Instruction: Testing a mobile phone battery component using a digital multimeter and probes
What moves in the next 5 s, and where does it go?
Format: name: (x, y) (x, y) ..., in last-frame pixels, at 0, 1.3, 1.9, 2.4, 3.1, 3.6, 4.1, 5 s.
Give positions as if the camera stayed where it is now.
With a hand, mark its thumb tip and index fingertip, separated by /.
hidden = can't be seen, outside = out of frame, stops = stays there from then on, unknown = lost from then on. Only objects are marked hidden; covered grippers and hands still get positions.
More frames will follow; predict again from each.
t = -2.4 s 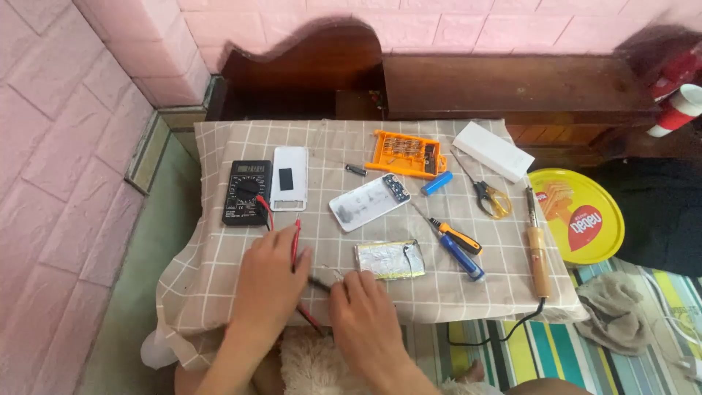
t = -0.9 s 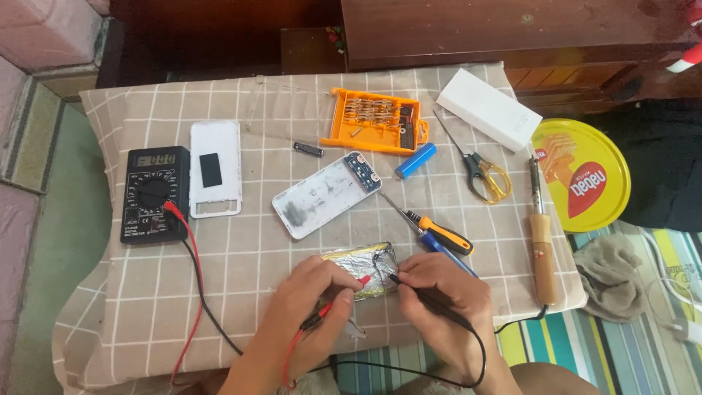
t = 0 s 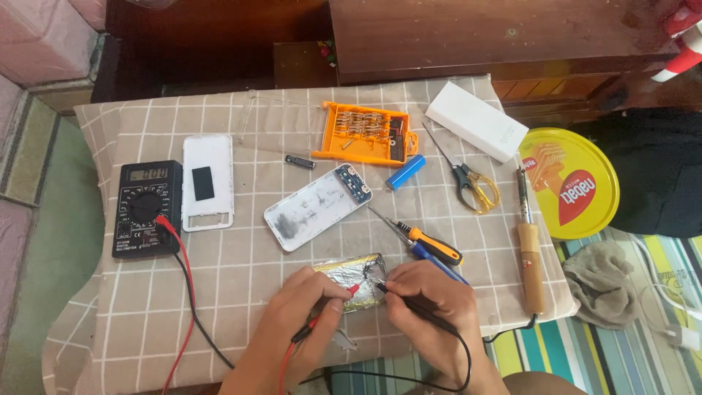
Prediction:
red multimeter probe: (329, 309) (331, 310) (330, 311) (315, 314) (325, 319) stops

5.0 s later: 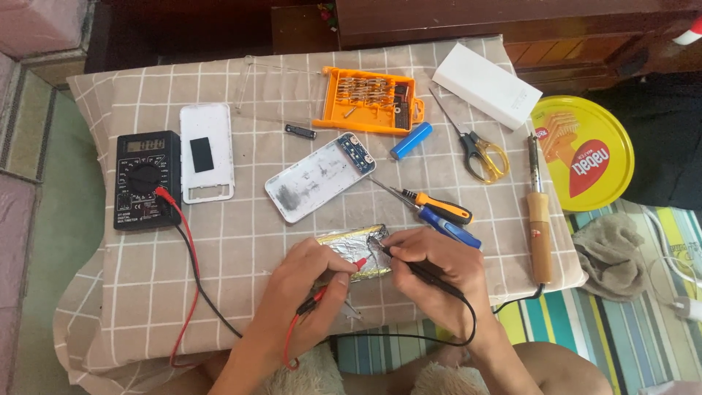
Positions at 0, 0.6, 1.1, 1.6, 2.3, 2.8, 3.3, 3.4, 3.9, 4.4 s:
red multimeter probe: (332, 285) (334, 283) (335, 284) (328, 278) (330, 283) (342, 292) stops
left hand: (344, 284)/(351, 277) (344, 281)/(351, 274) (347, 283)/(352, 274) (338, 277)/(346, 263) (339, 282)/(346, 272) (351, 292)/(352, 285) stops
right hand: (394, 269)/(397, 263) (393, 271)/(394, 263) (388, 269)/(389, 263) (384, 271)/(388, 267) (384, 270)/(386, 266) (381, 273)/(386, 266) (384, 270)/(386, 266) (380, 275)/(384, 268) (382, 275)/(384, 270) (385, 272)/(389, 268)

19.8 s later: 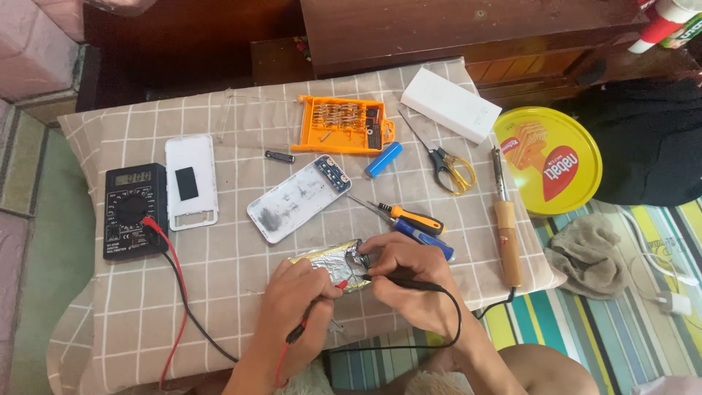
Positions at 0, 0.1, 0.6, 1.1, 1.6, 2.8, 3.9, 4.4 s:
black multimeter probe: (404, 282) (404, 282) (407, 281) (403, 284) (405, 285) (402, 287) (395, 310) (396, 309)
right hand: (375, 284)/(380, 285) (375, 285)/(379, 285) (378, 284)/(379, 285) (375, 288)/(377, 286) (378, 287)/(378, 286) (374, 291)/(379, 292) (363, 309)/(371, 308) (369, 310)/(372, 308)

